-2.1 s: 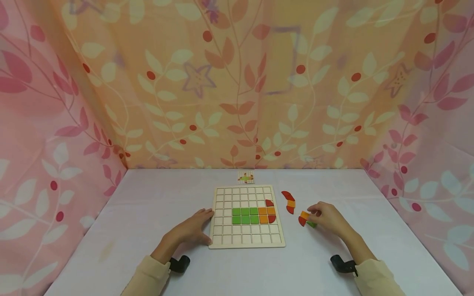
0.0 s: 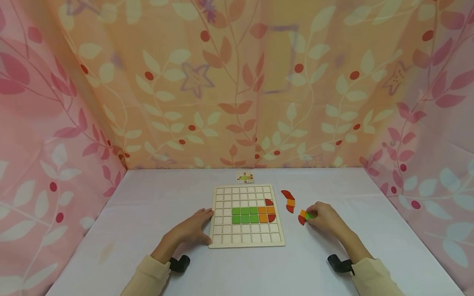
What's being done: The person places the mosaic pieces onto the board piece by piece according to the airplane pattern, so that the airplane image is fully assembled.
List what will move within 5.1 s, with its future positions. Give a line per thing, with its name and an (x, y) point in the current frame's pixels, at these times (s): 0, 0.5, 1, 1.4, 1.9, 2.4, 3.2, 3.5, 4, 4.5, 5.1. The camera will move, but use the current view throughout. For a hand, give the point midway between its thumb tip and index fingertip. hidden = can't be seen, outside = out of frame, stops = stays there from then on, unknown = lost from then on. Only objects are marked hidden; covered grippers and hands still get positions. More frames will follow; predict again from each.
green square tile: (309, 216) (297, 211) (280, 206) (268, 204) (257, 204) (243, 208) (228, 216) (227, 218) stops
right hand: (307, 219) (294, 213) (277, 209) (265, 206) (253, 206) (239, 211) (224, 220) (223, 222) (224, 222) (225, 220) (243, 207)

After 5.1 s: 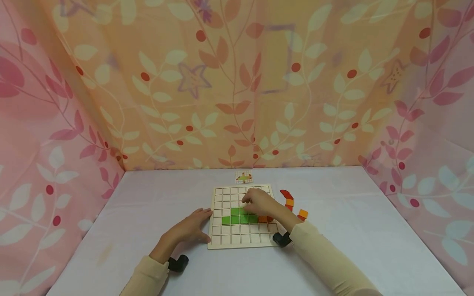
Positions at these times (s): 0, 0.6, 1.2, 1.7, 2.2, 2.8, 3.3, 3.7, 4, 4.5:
red quarter-circle tile: (284, 192) hidden hidden (283, 191) (283, 192) (283, 191) (284, 187) (282, 185) (281, 185) (275, 185)
right hand: (242, 207) (263, 195) (277, 189) (281, 193) (281, 195) (281, 194) (281, 192) (280, 189) (278, 189) (272, 188)

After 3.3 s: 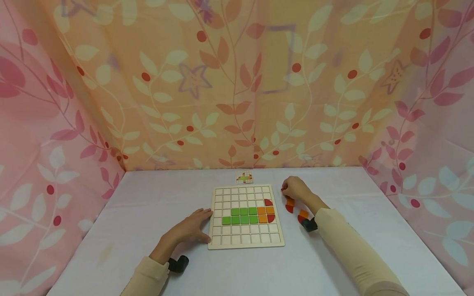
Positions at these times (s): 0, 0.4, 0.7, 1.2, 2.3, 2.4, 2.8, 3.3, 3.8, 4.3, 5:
red quarter-circle tile: (284, 187) (283, 185) (282, 185) (276, 185) (246, 192) (244, 193) (236, 199) (226, 208) (225, 212) stops
right hand: (282, 192) (280, 189) (279, 189) (272, 189) (243, 196) (241, 198) (232, 203) (222, 212) (223, 216) (223, 213) (254, 200)

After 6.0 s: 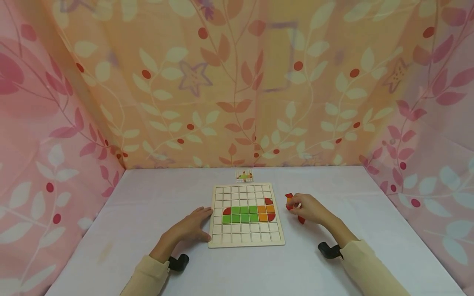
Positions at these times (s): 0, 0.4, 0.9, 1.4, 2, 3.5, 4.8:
red quarter-circle tile: (301, 220) (301, 220) (301, 220) (300, 220) (300, 220) (291, 215) (252, 205)
right hand: (289, 211) (297, 219) (300, 223) (298, 226) (298, 225) (289, 220) (249, 210)

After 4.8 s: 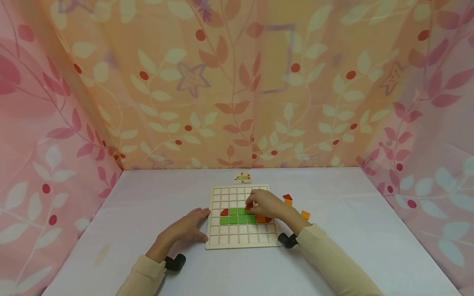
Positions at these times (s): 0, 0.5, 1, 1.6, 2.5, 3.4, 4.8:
red quarter-circle tile: (250, 206) (232, 210) (218, 215) (215, 220) stops
right hand: (247, 211) (229, 215) (215, 219) (212, 225) (213, 225) (231, 214) (290, 205)

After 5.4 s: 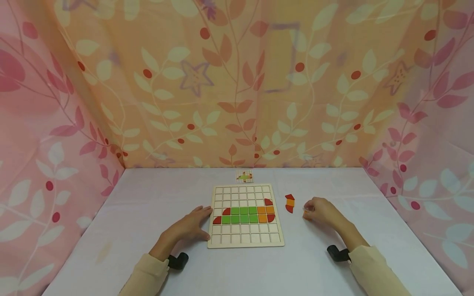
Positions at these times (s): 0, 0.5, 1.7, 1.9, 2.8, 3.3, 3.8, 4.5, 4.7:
orange square tile: (307, 215) (306, 214) (304, 213) (302, 210) (283, 200) (270, 196) (258, 197) (246, 201) (244, 202)
right hand: (304, 215) (305, 218) (302, 216) (299, 213) (280, 201) (266, 198) (254, 199) (241, 204) (240, 204)

